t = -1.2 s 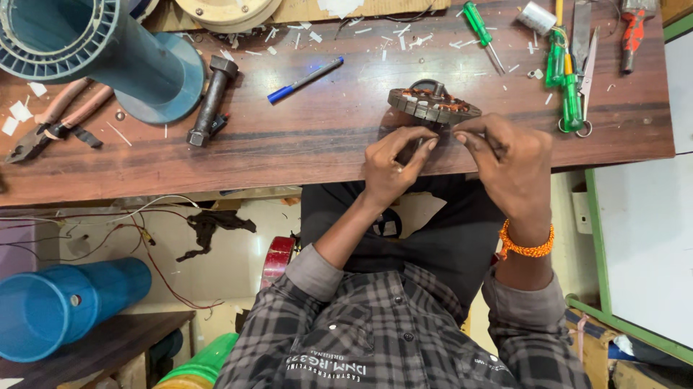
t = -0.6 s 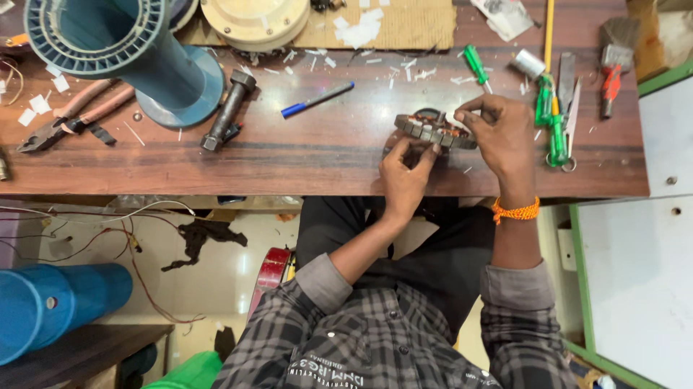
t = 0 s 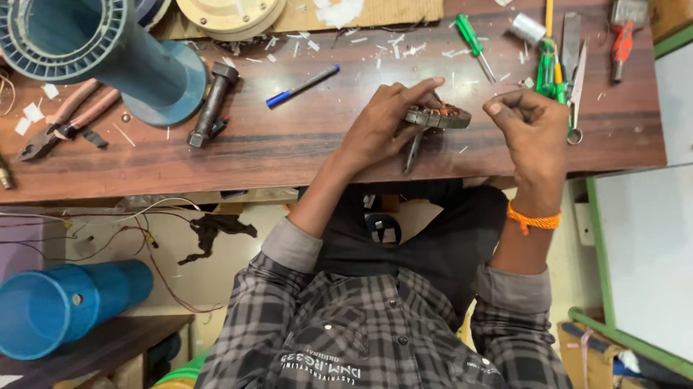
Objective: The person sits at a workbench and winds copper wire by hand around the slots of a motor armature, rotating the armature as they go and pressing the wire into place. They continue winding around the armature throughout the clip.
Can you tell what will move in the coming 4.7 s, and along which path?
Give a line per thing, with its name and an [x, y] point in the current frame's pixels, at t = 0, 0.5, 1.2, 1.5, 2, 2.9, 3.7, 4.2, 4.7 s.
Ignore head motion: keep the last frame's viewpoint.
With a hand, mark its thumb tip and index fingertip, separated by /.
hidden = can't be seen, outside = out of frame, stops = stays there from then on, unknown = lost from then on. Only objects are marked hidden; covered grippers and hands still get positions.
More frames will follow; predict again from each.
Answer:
thin copper wire: [481, 107] [428, 156] [441, 103] [456, 96] [452, 138] [446, 158] [472, 102] [450, 150] [442, 157]
left hand: [423, 131]/[438, 77] [426, 142]/[445, 120] [425, 132]/[417, 133] [437, 140]/[443, 128] [430, 130]/[449, 91] [425, 147]/[420, 144] [438, 133]/[429, 123] [433, 135]/[450, 95] [429, 143]/[425, 137]
right hand: [486, 102]/[487, 101] [432, 157]/[433, 153] [444, 100]/[453, 95] [458, 89]/[464, 85] [461, 139]/[463, 134] [460, 165]/[463, 154] [474, 97]/[478, 96] [458, 154]/[461, 147] [452, 167]/[454, 158]

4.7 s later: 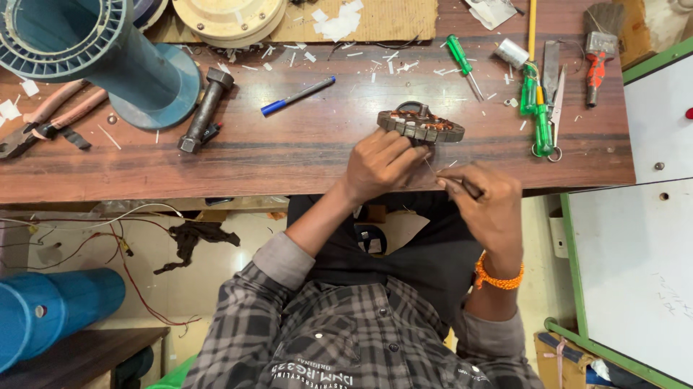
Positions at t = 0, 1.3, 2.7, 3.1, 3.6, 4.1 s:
round motor armature with copper windings: [420, 125] [435, 130] [419, 126] [430, 125] [435, 130] [424, 125]
thin copper wire: [432, 170] [431, 161] [441, 123] [459, 114] [436, 160] [452, 162]
left hand: [420, 156]/[416, 149] [425, 151]/[445, 126] [426, 150]/[420, 151] [435, 149]/[446, 127] [433, 161]/[451, 140] [427, 154]/[419, 152]
right hand: [442, 180]/[444, 171] [439, 167]/[442, 161] [446, 119]/[455, 117] [467, 109]/[474, 105] [438, 160]/[446, 156] [461, 167]/[466, 161]

